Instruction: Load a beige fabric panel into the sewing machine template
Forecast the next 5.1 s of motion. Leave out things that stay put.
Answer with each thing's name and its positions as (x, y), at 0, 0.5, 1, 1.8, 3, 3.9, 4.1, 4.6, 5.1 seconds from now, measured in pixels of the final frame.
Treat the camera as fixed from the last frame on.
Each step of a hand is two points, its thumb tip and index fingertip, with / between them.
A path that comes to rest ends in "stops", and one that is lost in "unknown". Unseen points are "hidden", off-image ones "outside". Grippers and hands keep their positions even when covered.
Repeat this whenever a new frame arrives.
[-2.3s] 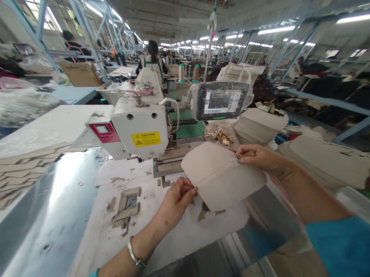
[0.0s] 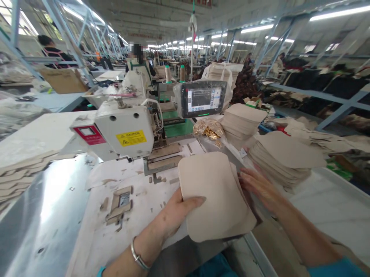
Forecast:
stack of beige fabric panels: (215, 196) (237, 183) (224, 167) (207, 173) (208, 221) (189, 231) (180, 229) stops
rounded beige fabric panel: hidden hidden hidden hidden hidden (183, 228) (179, 226) (188, 201) (174, 163)
left hand: (203, 199)/(204, 190) (199, 192)/(204, 175) (216, 166)/(225, 151) (196, 200)/(188, 175) (179, 245)/(171, 214) (162, 211)/(161, 191) (157, 224)/(166, 216) (161, 181)/(157, 193) (158, 184)/(158, 184)

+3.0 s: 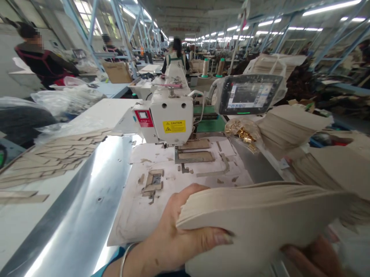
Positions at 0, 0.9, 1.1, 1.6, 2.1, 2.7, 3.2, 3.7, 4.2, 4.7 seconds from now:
stack of beige fabric panels: (266, 223) (215, 226) (208, 221) stops
rounded beige fabric panel: hidden (213, 220) (212, 215) (219, 195) (205, 157) (200, 154) stops
left hand: (226, 235)/(215, 204) (190, 199)/(191, 181) (190, 209)/(198, 204) (190, 172)/(186, 182) (187, 174)/(186, 173) (177, 182)/(182, 173) (176, 183)/(183, 171) (176, 182)/(181, 172) stops

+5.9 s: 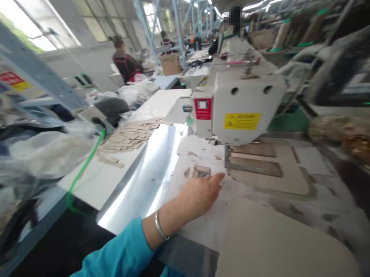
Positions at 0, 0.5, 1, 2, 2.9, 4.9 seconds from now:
narrow beige fabric strap: (110, 158) (115, 162) (167, 147) (259, 161) (252, 156) (249, 155)
small gold buckle: hidden hidden (303, 166) (280, 169) (281, 171) hidden
left hand: (215, 187)/(219, 176) (120, 165)/(121, 170) (179, 157)/(183, 150) (266, 171)/(265, 170) (276, 164)/(265, 163) (257, 174)/(245, 153)

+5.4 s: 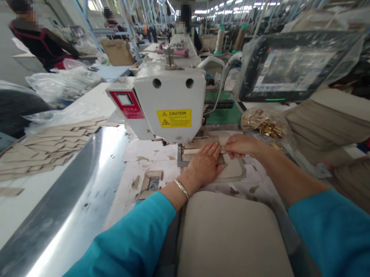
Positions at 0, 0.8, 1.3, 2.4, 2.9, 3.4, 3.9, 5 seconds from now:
narrow beige fabric strap: (202, 152) (200, 151) (201, 151) (202, 151) (202, 151) (203, 151) (185, 152) (185, 149)
small gold buckle: (223, 150) (219, 149) (223, 151) (222, 151) (221, 150) (222, 150) (205, 151) (205, 148)
left hand: (224, 165)/(220, 147) (221, 165)/(212, 146) unknown
right hand: (219, 150)/(228, 156) (218, 147)/(222, 147) (219, 149)/(224, 145) (220, 149)/(225, 150) (221, 150)/(224, 152) (222, 149)/(225, 151) (206, 151)/(208, 152) (205, 147)/(207, 149)

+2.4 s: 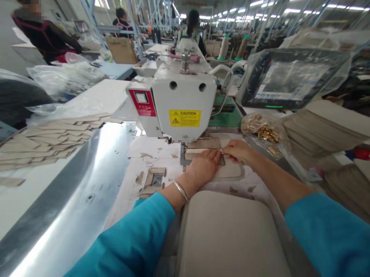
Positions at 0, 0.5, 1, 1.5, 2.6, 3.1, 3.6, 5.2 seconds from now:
rounded beige fabric panel: hidden hidden hidden hidden (232, 225) (232, 225) (244, 237) (230, 160)
narrow beige fabric strap: (203, 151) (204, 151) (205, 151) (188, 151) (188, 148) (204, 148) (204, 151) hidden
small gold buckle: (223, 152) (222, 151) (223, 151) (207, 150) (207, 148) (223, 148) (224, 151) hidden
left hand: (220, 165)/(220, 152) (201, 165)/(195, 155) (197, 166)/(195, 158) (181, 164)/(179, 158) (175, 160)/(177, 157) (185, 164)/(189, 162) (231, 219)/(228, 197) (198, 193)/(210, 185)
right hand: (220, 150)/(225, 151) (222, 151)/(225, 153) (223, 150)/(225, 152) (208, 151)/(210, 151) (207, 147)/(209, 150) (223, 148)/(225, 150) (224, 150)/(225, 151) (246, 151)/(245, 151)

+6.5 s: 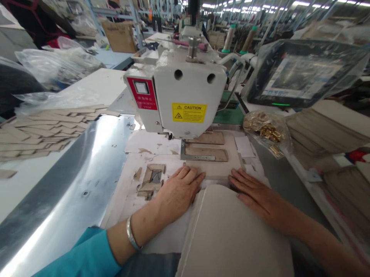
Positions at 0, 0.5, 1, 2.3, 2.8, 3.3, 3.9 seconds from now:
narrow beige fabric strap: (8, 174) (8, 174) (8, 174) (8, 174) outside (52, 177) (214, 149)
small gold buckle: hidden hidden hidden (270, 149) (255, 153) (233, 158) (228, 158)
left hand: (198, 189)/(206, 175) (197, 185)/(206, 175) (194, 185)/(203, 176) (194, 190)/(198, 184) (14, 173)/(30, 174) unknown
right hand: (241, 195)/(230, 179) (242, 181)/(233, 176) (241, 181)/(234, 173) (278, 151)/(278, 153) unknown

